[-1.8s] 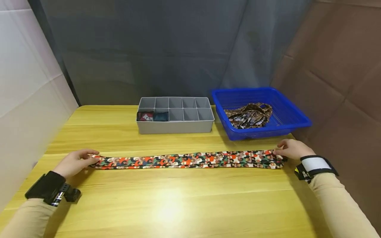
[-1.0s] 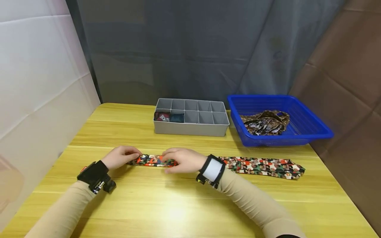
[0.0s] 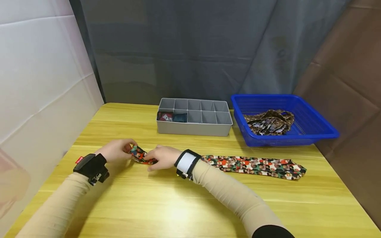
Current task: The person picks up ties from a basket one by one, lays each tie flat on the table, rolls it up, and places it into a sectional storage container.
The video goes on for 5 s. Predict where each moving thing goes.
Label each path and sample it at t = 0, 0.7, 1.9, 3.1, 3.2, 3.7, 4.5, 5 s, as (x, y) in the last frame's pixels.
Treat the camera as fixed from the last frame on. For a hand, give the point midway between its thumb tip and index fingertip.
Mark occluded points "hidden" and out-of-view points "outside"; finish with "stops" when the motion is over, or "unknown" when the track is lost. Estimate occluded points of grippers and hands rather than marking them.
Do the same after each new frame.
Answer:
multicolored patterned tie: (221, 163) (230, 162) (227, 162) (235, 160) (236, 160) (231, 160) (225, 157) (227, 158)
left hand: (140, 153) (161, 160) (156, 150) (173, 159) (171, 160) (162, 157) (178, 150) (184, 156)
right hand: (150, 165) (169, 163) (167, 166) (185, 166) (185, 166) (176, 165) (188, 167) (191, 164)

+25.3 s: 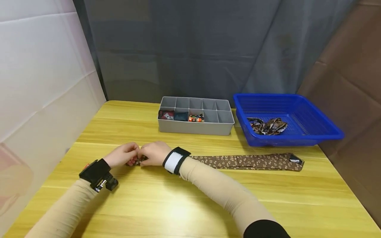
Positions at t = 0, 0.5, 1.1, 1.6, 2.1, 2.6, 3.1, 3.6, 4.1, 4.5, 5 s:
brown floral tie: (217, 162) (217, 162) (223, 162) (231, 161) (227, 161) (223, 160) (239, 159) (236, 159) (230, 158) (228, 157) (232, 154)
left hand: (143, 153) (137, 162) (149, 152) (162, 161) (156, 162) (156, 152) (174, 158) (172, 159) (164, 156) (168, 147) (182, 156)
right hand: (146, 163) (150, 162) (157, 165) (169, 164) (168, 168) (163, 166) (184, 163) (181, 165) (177, 165) (175, 164) (192, 161)

